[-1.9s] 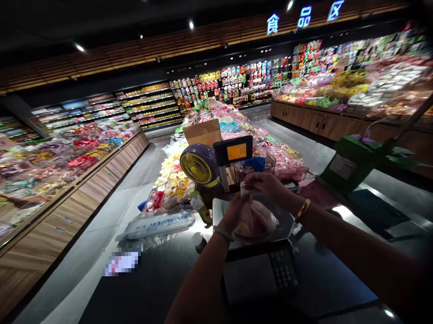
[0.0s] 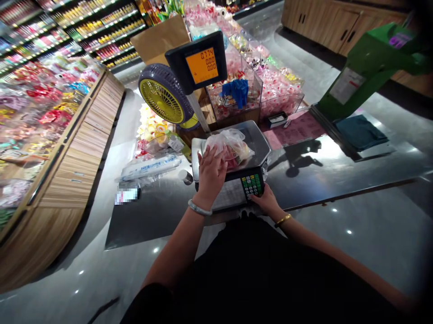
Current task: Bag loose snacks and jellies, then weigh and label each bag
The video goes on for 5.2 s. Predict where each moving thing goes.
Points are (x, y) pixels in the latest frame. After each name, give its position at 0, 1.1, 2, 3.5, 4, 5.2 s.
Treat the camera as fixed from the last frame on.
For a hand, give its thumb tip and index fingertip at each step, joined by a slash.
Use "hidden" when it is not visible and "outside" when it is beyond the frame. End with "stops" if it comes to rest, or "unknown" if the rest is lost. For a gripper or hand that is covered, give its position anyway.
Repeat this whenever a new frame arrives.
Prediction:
small white price label: hidden hidden hidden (287, 168) (253, 151) (258, 156)
left hand: (225, 163)/(226, 152) (225, 175)/(227, 163) (235, 167)/(239, 157) (235, 158)/(239, 151) (234, 143)/(225, 125) (201, 119)/(205, 122)
right hand: (251, 194)/(260, 182) (249, 195)/(261, 181) (277, 177)/(276, 176) (287, 167)/(294, 170) (251, 153)/(256, 145) (254, 153)/(256, 152)

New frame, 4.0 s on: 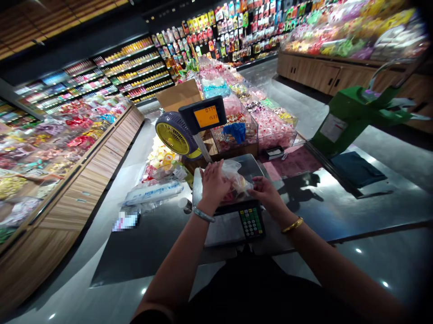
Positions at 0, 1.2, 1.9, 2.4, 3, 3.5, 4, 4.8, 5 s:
plastic bag of pink and red snacks: (232, 184) (223, 189) (222, 201) (226, 242) (211, 271) (179, 317) outside outside outside
small white price label: (249, 187) (255, 191) (257, 206) (256, 290) outside outside outside outside outside
left hand: (232, 178)/(224, 161) (203, 159)/(207, 160) (193, 165)/(199, 167) (208, 197)/(201, 186) (159, 243)/(180, 229) outside/(109, 323) outside outside outside
right hand: (247, 190)/(252, 181) (251, 189)/(253, 187) (261, 200)/(259, 198) (206, 200)/(211, 201) (199, 240)/(209, 249) (157, 292)/(168, 279) (117, 312)/(121, 305) outside outside

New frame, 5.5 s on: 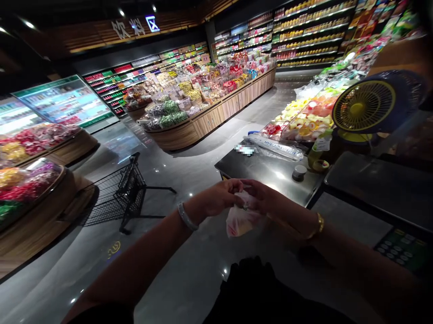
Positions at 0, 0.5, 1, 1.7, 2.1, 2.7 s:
plastic bag of pink and red snacks: (242, 217) (224, 224) (130, 215) (99, 222) (84, 218) (45, 189)
small white price label: (253, 237) (240, 255) (141, 229) (110, 223) (95, 211) (66, 178)
left hand: (248, 205)/(242, 193) (213, 198)/(216, 197) (126, 193)/(124, 195) (100, 206)/(94, 211) (80, 210)/(77, 217) (26, 186)/(16, 188)
right hand: (246, 203)/(241, 186) (219, 193)/(220, 201) (140, 184)/(146, 192) (92, 200)/(100, 206) (117, 197)/(117, 192) (130, 197)/(131, 197)

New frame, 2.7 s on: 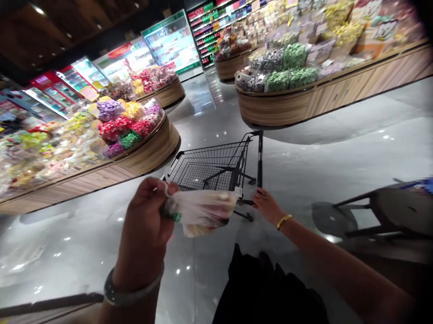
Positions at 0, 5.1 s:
right hand: (254, 205)/(252, 203) outside

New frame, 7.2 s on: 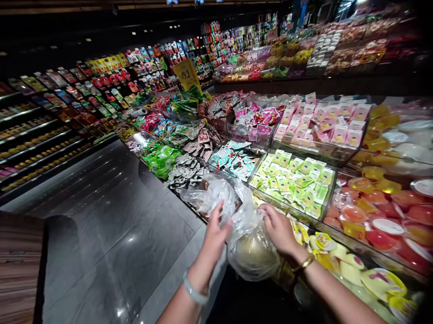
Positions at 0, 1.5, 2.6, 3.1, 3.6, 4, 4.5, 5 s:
clear plastic bag for jellies: (251, 241) (264, 248) (307, 259) (303, 252) (302, 254) (302, 256) (300, 256) (297, 256)
small yellow jelly cup: hidden hidden (347, 242) (321, 254) (314, 257) (315, 259) stops
small yellow jelly cup: (373, 173) (373, 173) (373, 173) (373, 173) (362, 192) (352, 209) (339, 233) (326, 256)
left hand: (232, 218)/(223, 199) (249, 212)/(256, 208) (281, 239)/(290, 228) (282, 232)/(287, 220) (286, 235)/(287, 224) (285, 238)/(290, 227) (290, 238)/(292, 227) (287, 236)/(291, 225)
right hand: (264, 216)/(256, 211) (306, 253)/(298, 252) (349, 252)/(329, 226) (344, 217)/(334, 214) (351, 191)/(351, 182) (357, 189)/(360, 183) (333, 236)/(328, 224) (321, 251)/(314, 242)

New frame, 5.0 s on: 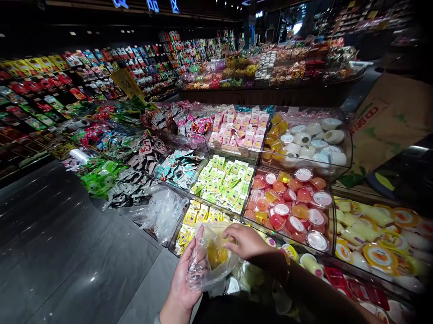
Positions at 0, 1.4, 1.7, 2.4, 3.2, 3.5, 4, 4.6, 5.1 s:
clear plastic bag for jellies: (213, 256) (220, 257) (219, 259) (215, 261) (218, 255) (216, 256) (210, 260) (215, 262) (213, 264)
small yellow jelly cup: (215, 257) (218, 260) (217, 261) (213, 259) (212, 259) (209, 262) (208, 260) (207, 265) (204, 270)
small orange-yellow jelly cup: (300, 212) (303, 208) (299, 201) (220, 255) hidden hidden hidden hidden hidden
small orange-yellow jelly cup: (261, 217) (261, 217) (261, 217) (261, 217) (261, 217) (267, 215) (212, 252) (221, 257) (220, 259)
left hand: (197, 239)/(203, 228) (198, 243)/(205, 230) (198, 245)/(205, 231) (197, 243)/(204, 229) (195, 241)/(202, 227) (193, 242)/(200, 227) (190, 245)/(198, 230) (188, 249)/(196, 234) (185, 252)/(193, 236)
right hand: (225, 246)/(223, 239) (303, 210)/(300, 198) (308, 201)/(307, 197) unknown

